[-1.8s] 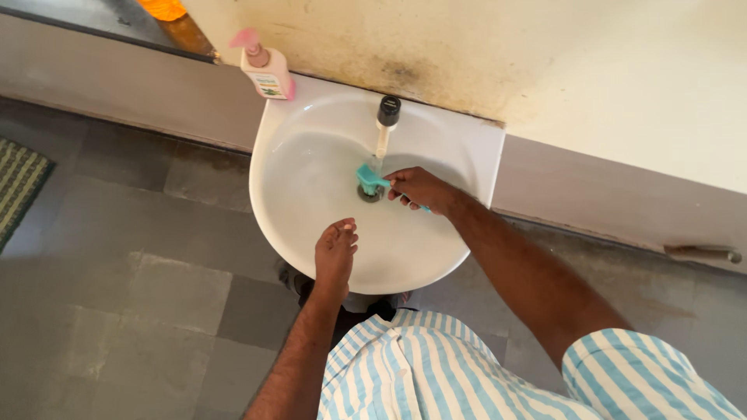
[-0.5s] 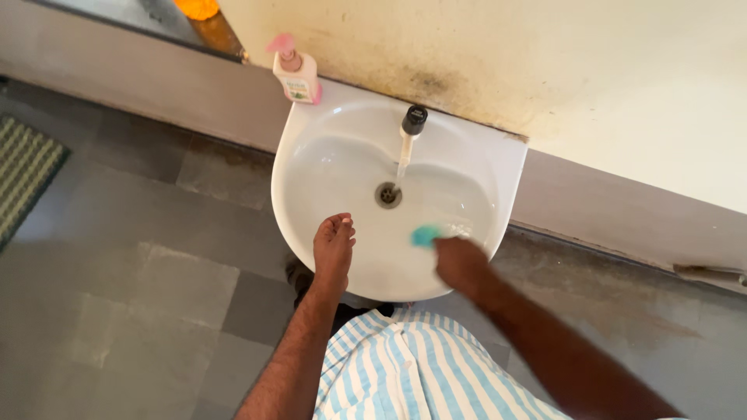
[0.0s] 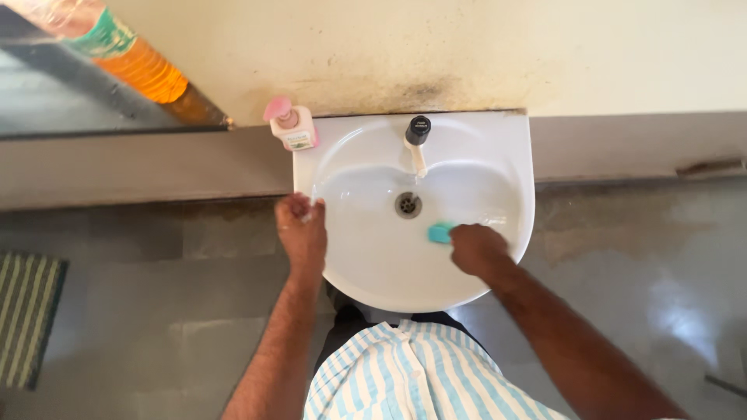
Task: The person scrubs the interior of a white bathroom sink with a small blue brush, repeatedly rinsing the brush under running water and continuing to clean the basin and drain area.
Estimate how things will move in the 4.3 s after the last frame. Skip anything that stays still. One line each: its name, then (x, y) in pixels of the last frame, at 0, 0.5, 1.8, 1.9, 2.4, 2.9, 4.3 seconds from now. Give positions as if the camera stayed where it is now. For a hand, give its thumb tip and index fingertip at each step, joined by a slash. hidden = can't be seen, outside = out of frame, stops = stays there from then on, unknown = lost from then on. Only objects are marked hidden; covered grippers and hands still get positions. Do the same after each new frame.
small blue scrub brush: (442, 233) (371, 200) (372, 131) (321, 154) (304, 137) (345, 154) (356, 219)
pink soap pump bottle: (294, 127) (298, 123) (230, 163) (227, 166) (215, 178) (270, 146) (302, 131)
left hand: (320, 199)/(302, 193) (321, 135)/(280, 110) (263, 171)/(237, 156) (260, 169)/(235, 156) (248, 180)/(222, 167) (290, 158)/(270, 140) (342, 229)/(332, 201)
right hand: (462, 251)/(457, 246) (381, 227)/(377, 207) (367, 176)/(367, 160) (331, 196)/(326, 169) (334, 173)/(316, 139) (357, 196)/(357, 170) (365, 250)/(365, 229)

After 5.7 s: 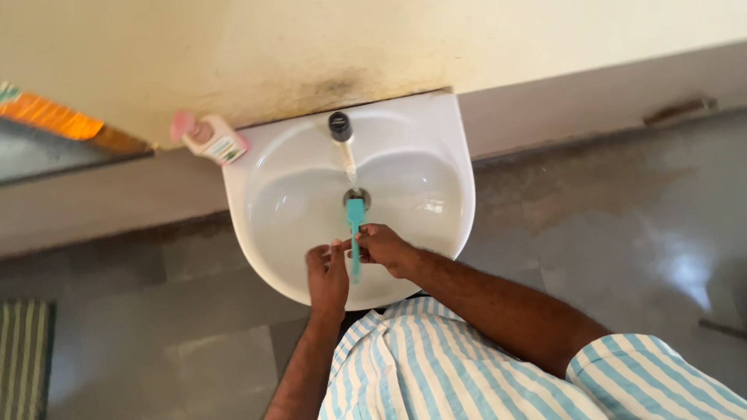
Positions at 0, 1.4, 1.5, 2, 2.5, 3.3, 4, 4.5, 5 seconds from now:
small blue scrub brush: (355, 224) (303, 216) (305, 215) (323, 227) (314, 237) (318, 218) (294, 222) (279, 203) (308, 209)
left hand: (336, 242)/(330, 246) (315, 230)/(322, 222) (313, 229)/(319, 225) (336, 234)/(346, 231) (329, 243)/(344, 245) (333, 229)/(344, 224) (308, 232)/(322, 230) (285, 221)/(298, 227) (307, 229)/(316, 237)
right hand: (352, 236)/(346, 240) (331, 217)/(319, 221) (341, 197)/(331, 199) (353, 215)/(346, 226) (331, 177)/(316, 180) (356, 146)/(343, 145) (330, 176)/(317, 183) (354, 163)/(353, 163) (365, 171)/(356, 171)

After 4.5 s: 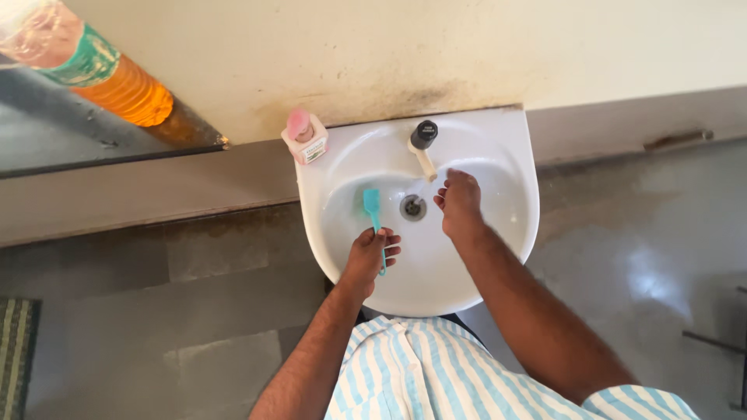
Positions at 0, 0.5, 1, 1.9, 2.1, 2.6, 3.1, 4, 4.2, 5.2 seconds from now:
small blue scrub brush: (373, 212) (401, 219) (424, 224) (470, 205) (513, 206) (459, 235) (398, 246) (510, 225) (446, 249) (430, 254)
black tap knob: (424, 134) (424, 134) (424, 134) (424, 134) (424, 134) (447, 125) (451, 125) hidden hidden (431, 117)
left hand: (381, 231)/(391, 236) (402, 239)/(408, 246) (425, 239)/(430, 247) (457, 259)/(457, 256) (465, 181)/(447, 160) (458, 133)/(458, 122) (452, 141)/(470, 138) (446, 147)/(464, 141) (453, 159)/(471, 137) (344, 196)/(353, 175)
right hand: (448, 174)/(446, 175) (461, 183)/(450, 182) (453, 195)/(441, 194) (474, 227)/(468, 228) (513, 228)/(516, 210) (471, 251)/(462, 243) (411, 265)/(406, 268) (513, 244)/(506, 241) (452, 264)/(448, 258) (416, 280)/(426, 266)

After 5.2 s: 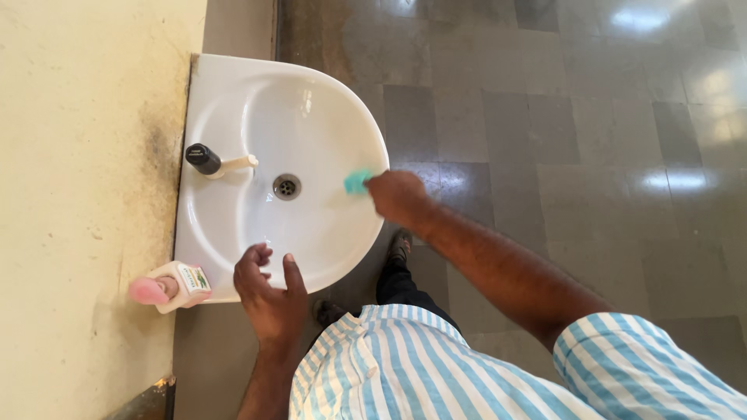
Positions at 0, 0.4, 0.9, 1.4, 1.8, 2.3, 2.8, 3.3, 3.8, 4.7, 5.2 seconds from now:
small blue scrub brush: (360, 182) (305, 254) (311, 241) (352, 218) (364, 215) (362, 235) (387, 222) (389, 138) (375, 110) (333, 248) (208, 203)
pink soap pump bottle: (179, 286) (179, 286) (179, 286) (192, 278) (208, 279) (239, 268) (274, 249) (309, 219) (333, 211) (250, 307) (202, 347)
left hand: (288, 261)/(266, 248) (257, 290)/(222, 308) (231, 272)/(179, 287) (217, 273)/(188, 279) (234, 273)/(212, 273) (262, 265)/(232, 259) (295, 248)/(265, 242) (330, 217)/(301, 219) (352, 203)/(326, 215) (272, 293)/(238, 309) (226, 341)/(195, 343)
right hand: (383, 200)/(370, 188) (336, 255)/(321, 251) (334, 242)/(322, 237) (376, 231)/(366, 220) (384, 216)/(370, 210) (389, 252)/(374, 235) (416, 240)/(400, 218) (418, 153)/(401, 136) (406, 113)/(385, 107) (358, 238)/(339, 238) (240, 215)/(218, 199)

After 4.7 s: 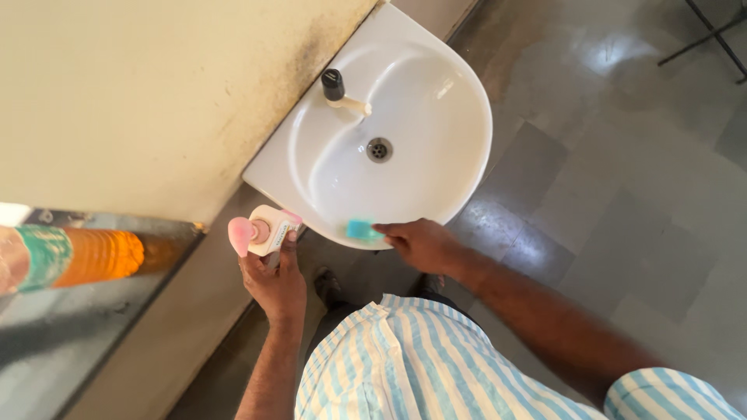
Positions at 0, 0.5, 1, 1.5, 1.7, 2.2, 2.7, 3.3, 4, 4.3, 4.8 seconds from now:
small blue scrub brush: (363, 231) (294, 128) (306, 123) (272, 143) (259, 189) (294, 143) (284, 188) (348, 232) (396, 223) (461, 161) (449, 160)
pink soap pump bottle: (267, 230) (229, 233) (228, 230) (230, 230) (221, 228) (230, 237) (234, 232) (261, 168) (262, 183) stops
left hand: (291, 231)/(259, 224) (233, 242)/(213, 227) (232, 239)/(213, 227) (231, 240)/(212, 225) (223, 235)/(205, 223) (229, 243)/(220, 233) (231, 240)/(217, 228) (266, 183)/(245, 168) (276, 218)/(236, 205) (343, 235)/(314, 226) (407, 178)/(360, 160)
right hand: (389, 238)/(374, 226) (311, 153)/(303, 130) (324, 148)/(317, 127) (290, 176)/(281, 149) (295, 217)/(275, 189) (321, 165)/(312, 139) (304, 217)/(298, 193) (357, 259)/(359, 240) (412, 242)/(405, 227) (474, 180)/(465, 168) (475, 169)/(456, 164)

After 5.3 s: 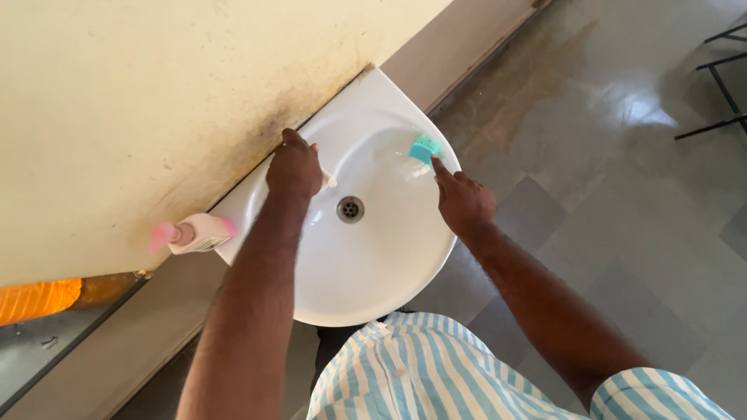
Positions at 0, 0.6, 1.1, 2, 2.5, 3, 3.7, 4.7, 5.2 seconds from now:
small blue scrub brush: (426, 150) (383, 86) (378, 82) (357, 131) (324, 147) (339, 143) (376, 121) (324, 246) (290, 256)
black tap knob: (292, 148) (306, 145) hidden hidden hidden hidden hidden hidden (268, 155)
left hand: (316, 143)/(288, 141) (316, 148)/(290, 138) (318, 153)/(291, 143) (301, 167)/(286, 138) (301, 167)/(284, 137) (300, 167)/(284, 137) (305, 164)/(286, 137) (293, 160)/(278, 138) (253, 293)/(264, 266)
right hand: (438, 182)/(433, 159) (387, 112)/(386, 91) (384, 108)/(382, 88) (373, 153)/(364, 135) (347, 159)/(336, 142) (360, 165)/(350, 145) (393, 146)/(385, 122) (336, 260)/(332, 251) (299, 266)/(299, 252)

